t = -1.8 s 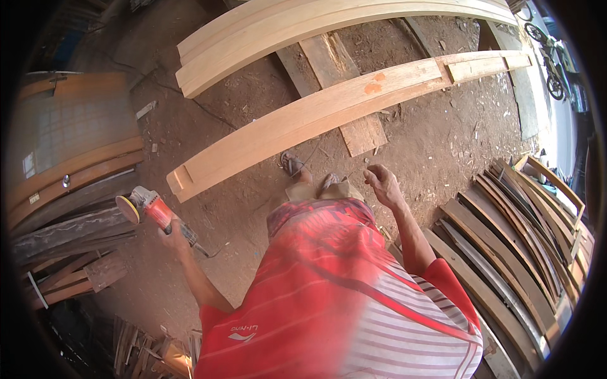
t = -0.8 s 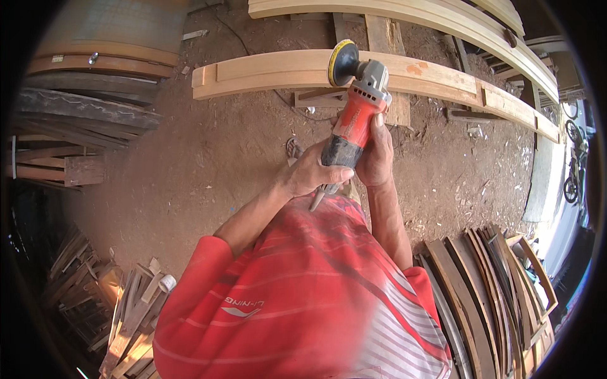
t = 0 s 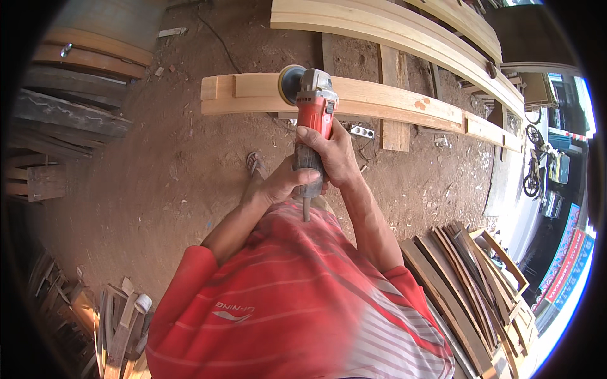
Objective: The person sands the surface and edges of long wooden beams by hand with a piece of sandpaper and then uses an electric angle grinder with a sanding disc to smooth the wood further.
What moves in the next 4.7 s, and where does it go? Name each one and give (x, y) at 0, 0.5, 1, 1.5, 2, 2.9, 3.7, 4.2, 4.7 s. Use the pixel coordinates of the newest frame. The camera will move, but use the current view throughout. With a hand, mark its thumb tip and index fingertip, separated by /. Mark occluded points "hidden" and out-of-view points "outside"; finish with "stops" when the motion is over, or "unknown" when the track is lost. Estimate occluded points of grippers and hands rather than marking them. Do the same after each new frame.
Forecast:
red and grey angle grinder with sanding disc: (314, 121) (266, 115) (281, 106) (266, 109) (293, 112) (330, 107) (268, 119) (266, 112) (291, 109)
left hand: (316, 174)/(327, 167) (269, 124)/(281, 120) (279, 119)/(288, 117) (270, 117)/(284, 114) (289, 120)/(305, 118) (190, 103)/(183, 105) (173, 104)/(208, 99) (173, 106)/(213, 99) (178, 101)/(211, 99)
right hand: (305, 126)/(306, 124) (252, 127)/(275, 116) (260, 116)/(287, 109) (254, 119)/(280, 110) (275, 121)/(302, 117) (317, 113)/(336, 114) (257, 129)/(286, 122) (257, 120)/(284, 115) (278, 117)/(300, 117)

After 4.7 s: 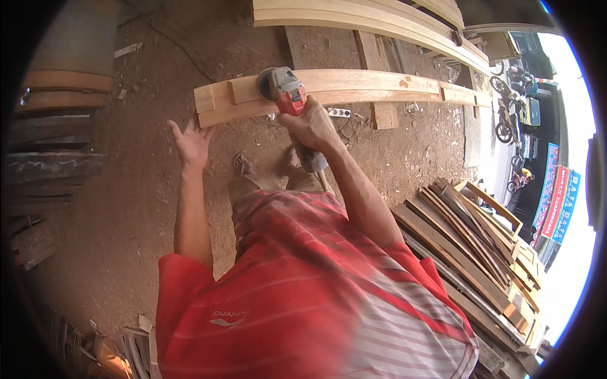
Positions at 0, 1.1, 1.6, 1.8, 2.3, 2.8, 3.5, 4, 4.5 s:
red and grey angle grinder with sanding disc: (295, 108) (424, 94) (415, 102) (419, 102) (416, 98) (398, 100) (370, 105) (422, 100) (336, 95)
left hand: (167, 120)/(198, 110) (168, 98)/(167, 117) (166, 98)/(162, 117) (171, 100)/(163, 120) (169, 99)/(161, 113) (170, 97)/(168, 111) (172, 97)/(169, 110) (167, 101)/(160, 111) (172, 106)/(177, 107)
right hand: (286, 118)/(302, 114) (418, 94)/(416, 101) (412, 103)/(411, 108) (411, 101)/(410, 107) (409, 96)/(408, 104) (396, 101)/(396, 108) (368, 111)/(374, 113) (414, 98)/(413, 107) (328, 103)/(335, 109)

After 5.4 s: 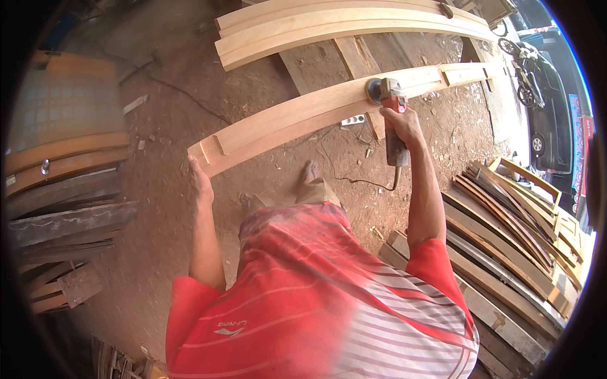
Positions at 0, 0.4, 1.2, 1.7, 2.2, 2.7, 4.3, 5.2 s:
red and grey angle grinder with sanding disc: (394, 110) (406, 92) (285, 147) (430, 90) (446, 86) (442, 83) (432, 89) (412, 91)
left hand: (189, 157)/(190, 156) (185, 161)/(191, 160) (191, 148)/(195, 150) (176, 151)/(181, 165) (171, 157)/(173, 172) stops
right hand: (383, 111)/(388, 116) (396, 92)/(401, 102) (281, 160)/(301, 148) (423, 89)/(426, 97) (439, 85)/(438, 92) (437, 85)/(438, 90) (428, 89)/(429, 92) (412, 95)/(413, 97)

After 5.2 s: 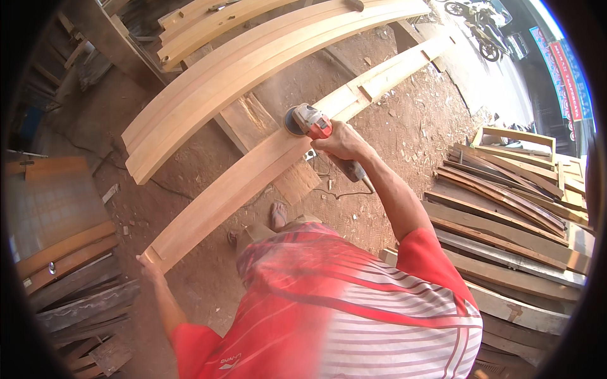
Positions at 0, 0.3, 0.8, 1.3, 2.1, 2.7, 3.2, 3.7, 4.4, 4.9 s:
red and grey angle grinder with sanding disc: (322, 133) (362, 112) (345, 120) (318, 136) (342, 138) (336, 135) (324, 145) (251, 254) (183, 293) (205, 279)
left hand: (137, 252)/(148, 260) (138, 252)/(148, 260) (138, 250)/(145, 259) (137, 252)/(148, 259) (136, 252)/(148, 260) (137, 251)/(148, 257) (135, 255)/(145, 261) (164, 274)/(176, 271) (184, 301)/(186, 285) (205, 290)/(211, 274)
right hand: (320, 140)/(329, 137) (352, 120)/(360, 124) (341, 124)/(350, 126) (320, 143)/(330, 142) (333, 148)/(343, 146) (325, 144)/(334, 146) (309, 156)/(319, 155) (240, 264)/(252, 244) (183, 301)/(195, 289) (199, 289)/(212, 278)

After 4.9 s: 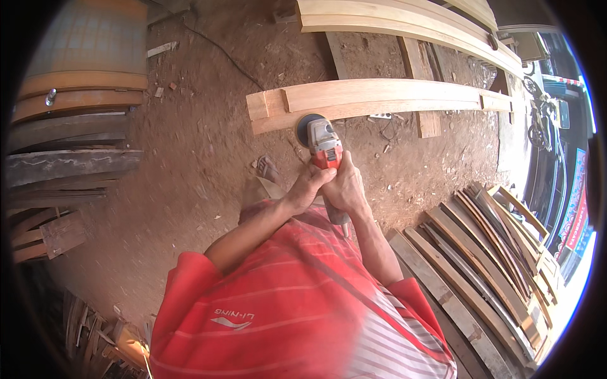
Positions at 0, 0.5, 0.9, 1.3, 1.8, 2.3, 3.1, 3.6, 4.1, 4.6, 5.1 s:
red and grey angle grinder with sanding disc: (328, 160) (313, 160) (333, 158) (348, 153) (348, 152) (399, 141) (386, 141) (445, 135) (415, 138) (415, 140) (464, 134)
left hand: (328, 172)/(337, 158) (318, 171)/(326, 156) (337, 168)/(344, 158) (353, 165)/(359, 152) (356, 163)/(361, 152) (405, 147)/(409, 144) (392, 145)/(396, 141) (452, 141)/(451, 139) (424, 147)/(421, 140) (421, 146)/(423, 145) (472, 140)/(469, 139)
right hand: (314, 169)/(332, 163) (309, 169)/(327, 161) (325, 167)/(341, 161) (340, 163)/(355, 156) (344, 162)/(357, 155) (394, 147)/(402, 142) (386, 150)/(394, 144) (441, 140)/(445, 137) (413, 146)/(419, 141) (414, 148)/(420, 143) (460, 139)/(463, 137)

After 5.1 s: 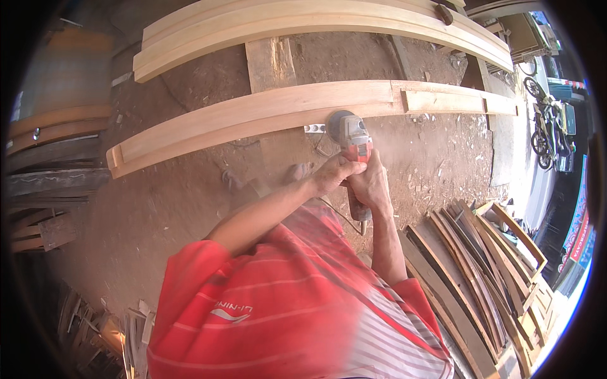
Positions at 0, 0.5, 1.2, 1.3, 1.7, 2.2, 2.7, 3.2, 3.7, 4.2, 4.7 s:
red and grey angle grinder with sanding disc: (357, 155) (342, 156) (363, 147) (381, 147) (377, 154) (321, 162) (331, 161) (408, 147) (395, 153) (394, 148) (348, 150)
left hand: (363, 165)/(371, 162) (351, 169)/(358, 159) (370, 157)/(377, 155) (387, 155)/(393, 153) (380, 165)/(386, 160) (326, 171)/(335, 166) (345, 170)/(353, 166) (411, 157)/(413, 157) (400, 163)/(404, 161) (398, 156)/(403, 154) (356, 157)/(362, 152)
right hand: (346, 164)/(362, 159) (333, 164)/(350, 158) (356, 158)/(371, 152) (373, 157)/(386, 151) (366, 160)/(381, 157) (316, 174)/(333, 164) (330, 171)/(346, 161) (395, 153)/(407, 151) (385, 161)/(398, 156) (382, 156)/(395, 149) (346, 164)/(360, 152)

